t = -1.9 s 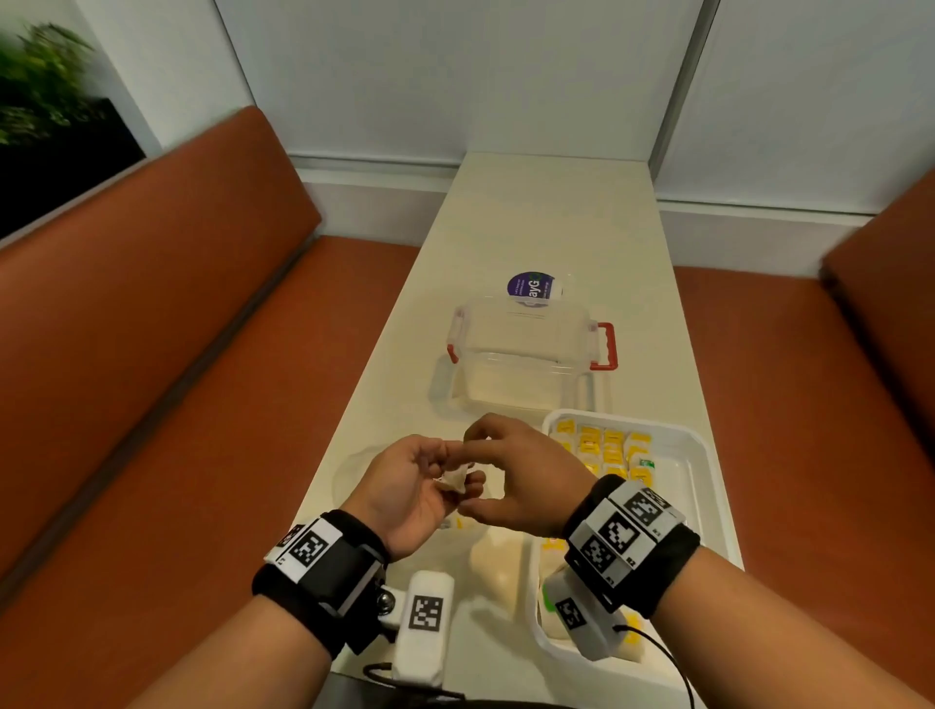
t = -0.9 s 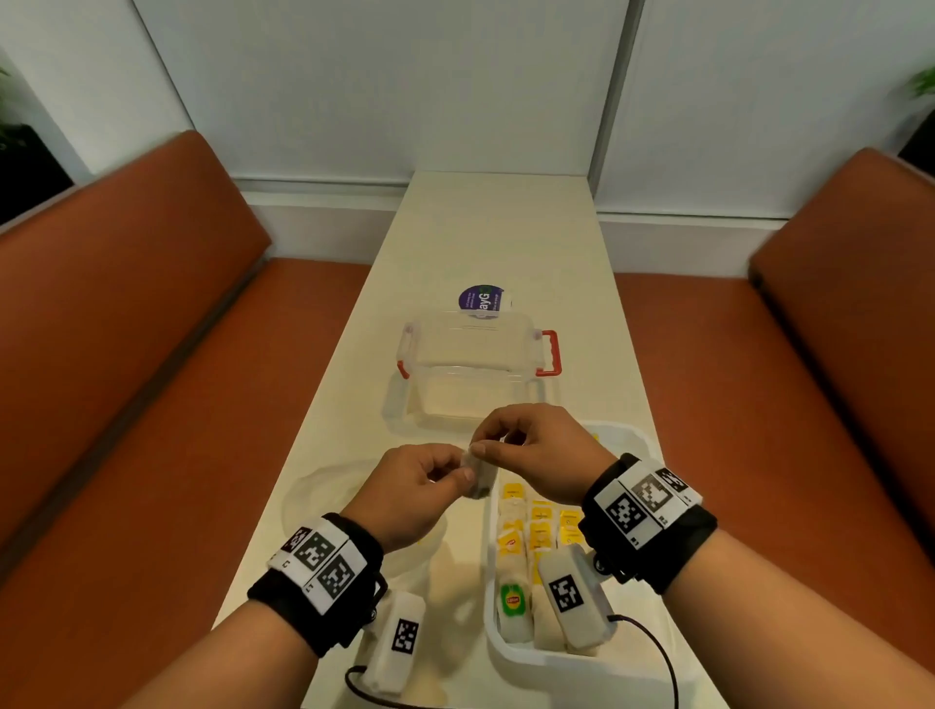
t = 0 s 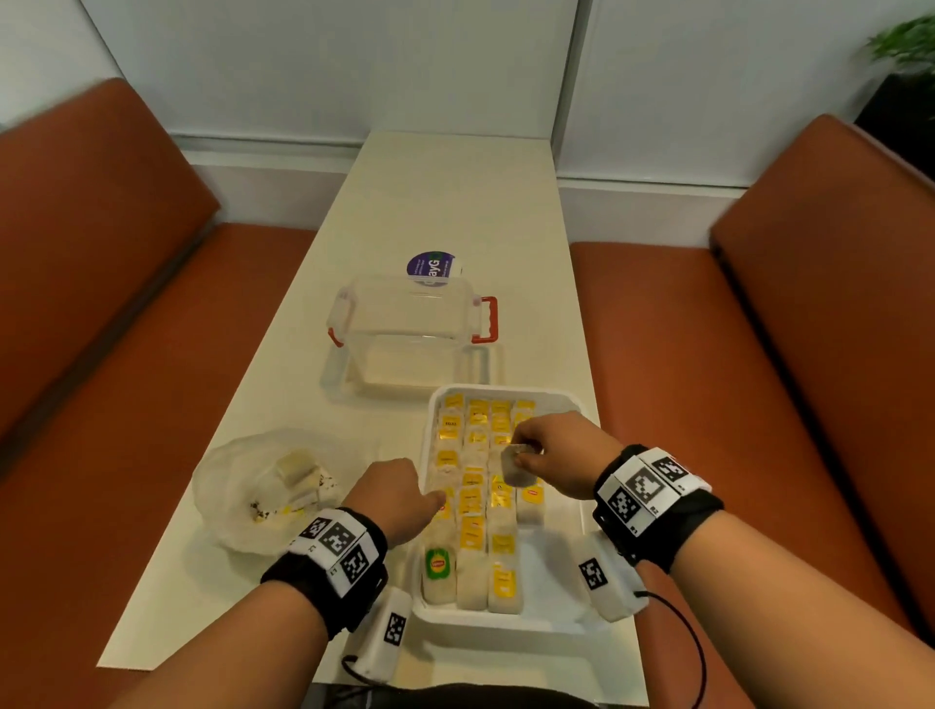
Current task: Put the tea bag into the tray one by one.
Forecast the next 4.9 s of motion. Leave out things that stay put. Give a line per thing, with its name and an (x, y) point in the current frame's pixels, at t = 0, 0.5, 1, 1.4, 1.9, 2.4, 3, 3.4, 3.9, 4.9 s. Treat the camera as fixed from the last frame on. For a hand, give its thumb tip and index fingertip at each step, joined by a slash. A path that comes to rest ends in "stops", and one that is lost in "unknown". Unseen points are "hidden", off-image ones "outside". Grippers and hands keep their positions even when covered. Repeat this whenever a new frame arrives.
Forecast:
tea bag: (517, 465) (531, 524) (527, 514) (528, 509) (528, 509) (528, 509) (528, 509) (528, 509) (528, 509) hidden
clear plastic bag: (278, 488) (278, 488) (278, 488) (278, 488) (283, 505) (285, 528) (289, 512) (290, 509) (284, 499) (276, 504)
left hand: (444, 489)/(412, 483) (423, 512)/(406, 517) (421, 513)/(406, 516) (413, 466)/(403, 459) (268, 501)/(268, 493) (286, 501)/(295, 494) (316, 494)/(301, 489) (299, 477)/(299, 482) (297, 464)/(310, 473) (234, 421)/(241, 410)
right hand: (517, 446)/(511, 452) (537, 514)/(532, 513) (531, 501)/(532, 487) (490, 429)/(507, 424) (313, 484)/(355, 438) (345, 491)/(353, 442) (341, 479)/(352, 433) (341, 477)/(352, 433) (342, 478)/(353, 433) (217, 442)/(256, 427)

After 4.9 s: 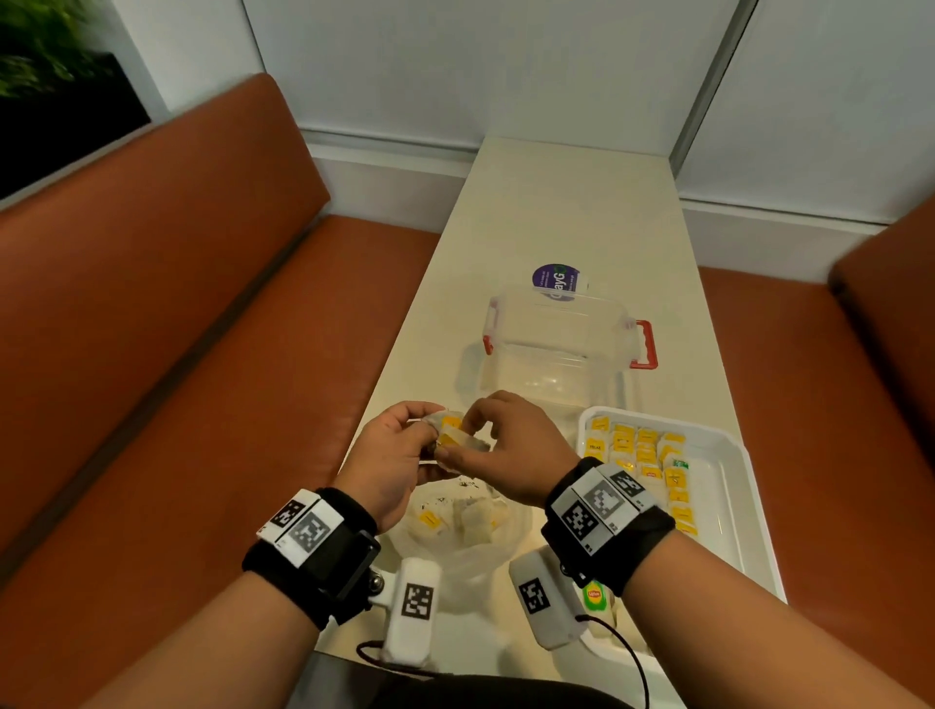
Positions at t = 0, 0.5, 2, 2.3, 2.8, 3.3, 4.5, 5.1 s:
tea bag with yellow tag: (454, 436) (440, 482) (730, 560) (710, 595) (695, 568) (765, 585) stops
tea bag: hidden hidden hidden hidden hidden (626, 513) (690, 492) (708, 487)
tea bag with yellow tag: hidden (431, 461) (597, 542) (591, 541) (589, 547) (587, 506) (609, 483) hidden
left hand: (436, 425)/(445, 415) (442, 427)/(437, 431) (631, 559)/(614, 545) (627, 560)/(610, 546) (626, 564)/(609, 549) (573, 447)/(599, 491) (660, 499)/(651, 472) (695, 497)/(699, 496)
right hand: (436, 446)/(462, 435) (441, 469)/(444, 470) (719, 548)/(713, 548) (704, 580)/(693, 575) (696, 558)/(681, 544) (649, 507)/(647, 495) (666, 480)/(673, 485) (685, 482)/(684, 482)

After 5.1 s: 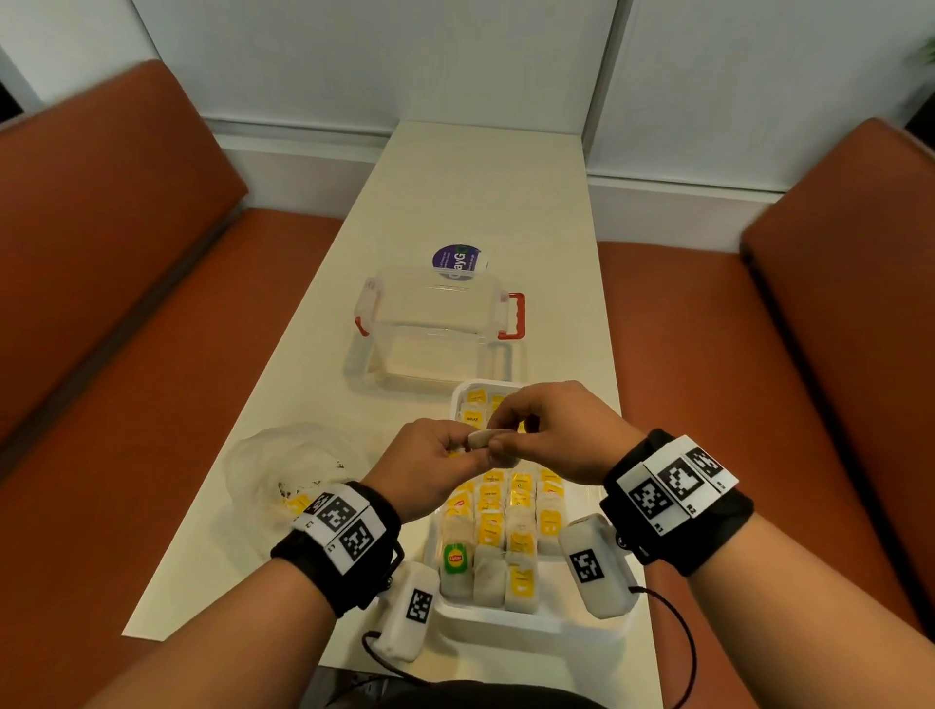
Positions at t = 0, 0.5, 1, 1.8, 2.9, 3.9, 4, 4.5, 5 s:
tea bag: (484, 439) (549, 522) (551, 555) (554, 548) hidden hidden hidden hidden hidden
tea bag with yellow tag: hidden hidden hidden hidden (468, 450) (553, 538) (553, 550) stops
left hand: (505, 452)/(511, 451) (458, 509)/(428, 491) (455, 517)/(430, 505) (454, 459)/(435, 489) (481, 463)/(488, 470) (447, 509)/(428, 507) (445, 508)/(427, 504) (445, 507)/(428, 504) (453, 496)/(437, 479)
right hand: (482, 437)/(486, 438) (540, 507)/(542, 507) (554, 544)/(555, 540) (537, 488)/(550, 486) (469, 438)/(478, 442) (557, 535)/(547, 527) (560, 551)/(548, 542) (555, 544)/(551, 539) (542, 486)/(553, 484)

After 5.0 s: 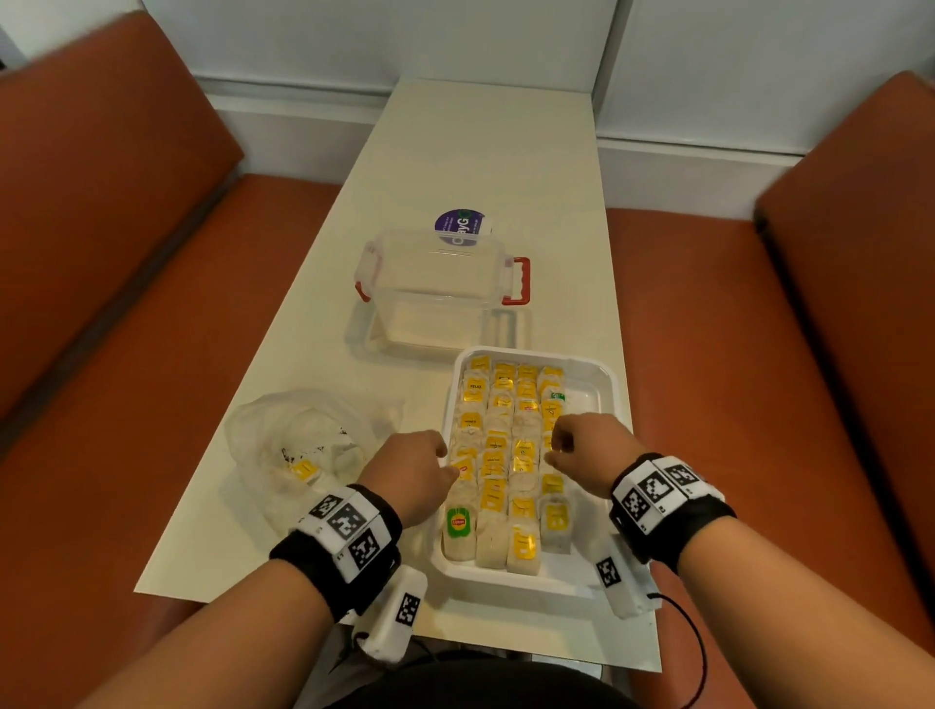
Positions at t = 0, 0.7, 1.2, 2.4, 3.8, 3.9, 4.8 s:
clear plastic bag: (302, 455) (310, 463) (312, 471) (326, 471) (307, 491) stops
left hand: (456, 460)/(440, 445) (291, 454)/(227, 446) (257, 465)/(258, 461) (299, 488)/(296, 483) (254, 425)/(260, 417) (253, 426)/(264, 416) (246, 385)/(306, 407)
right hand: (546, 452)/(557, 450) (284, 464)/(293, 463) (297, 488)/(322, 482) (324, 523)/(345, 536) (254, 467)/(311, 464) (258, 421)/(313, 412) (257, 436)/(259, 415)

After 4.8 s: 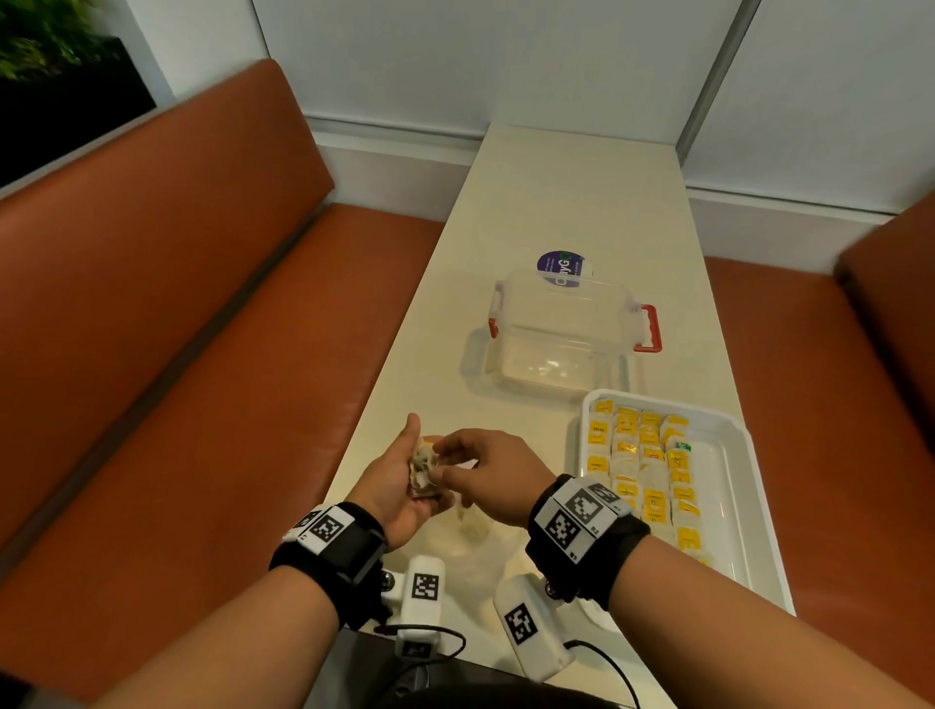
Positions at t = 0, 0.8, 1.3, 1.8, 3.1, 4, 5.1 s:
tea bag with yellow tag: (424, 466) (449, 438) (523, 431) (669, 458) (702, 598) hidden hidden
tea bag with yellow tag: hidden (412, 474) (479, 416) (653, 434) (632, 536) (647, 500) (655, 486)
left hand: (413, 415)/(461, 440) (429, 422)/(428, 443) (507, 425)/(508, 423) (648, 443)/(649, 444) (641, 555)/(624, 551) (608, 447)/(646, 478) (608, 441)/(654, 470)
right hand: (437, 468)/(431, 446) (458, 429)/(453, 430) (517, 421)/(508, 401) (653, 441)/(655, 437) (713, 575)/(696, 575) (622, 491)/(628, 473) (638, 484)/(636, 482)

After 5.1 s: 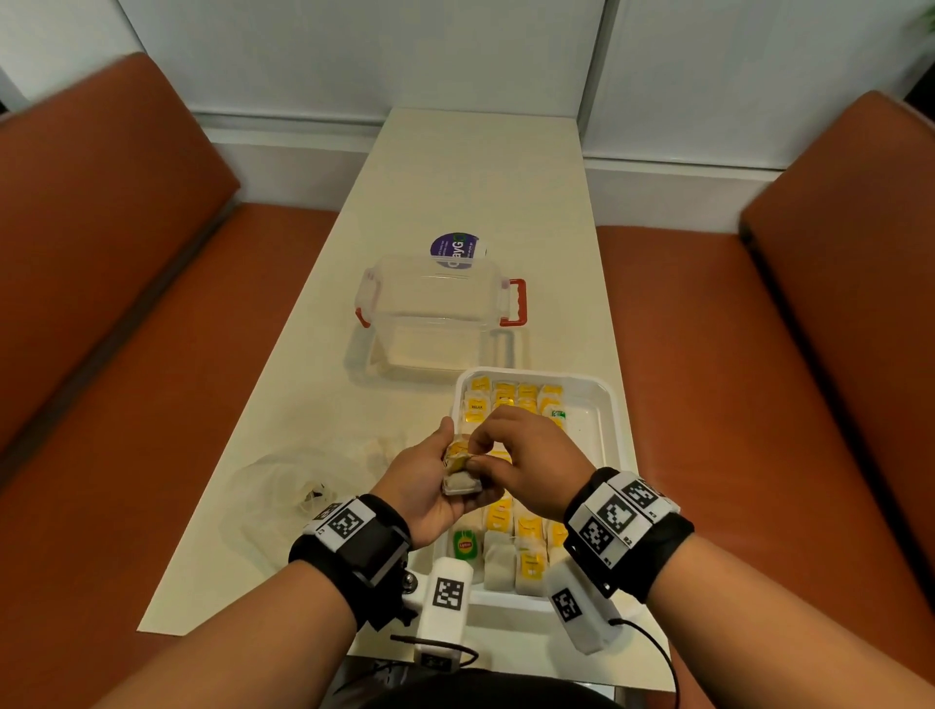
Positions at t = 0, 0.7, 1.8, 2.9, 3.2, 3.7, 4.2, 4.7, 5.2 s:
tea bag with yellow tag: (460, 459) (476, 455) (556, 504) (564, 579) (561, 572) (558, 553) stops
tea bag with yellow tag: (463, 484) (427, 463) (467, 491) hidden hidden (437, 466) (446, 455) (495, 376) (532, 330)
left hand: (448, 419)/(496, 442) (439, 411)/(436, 440) (490, 510)/(483, 488) (476, 523)/(463, 502) (477, 521)/(460, 508) (429, 404)/(453, 448) (456, 414)/(475, 435) (507, 322)/(500, 358) (539, 342)/(528, 355)
right hand: (466, 458)/(467, 456) (487, 440)/(493, 437) (546, 481)/(543, 479) (575, 563)/(562, 561) (573, 549)/(563, 545) (470, 461)/(469, 447) (462, 436)/(460, 435) (494, 346)/(482, 342) (537, 310)/(534, 311)

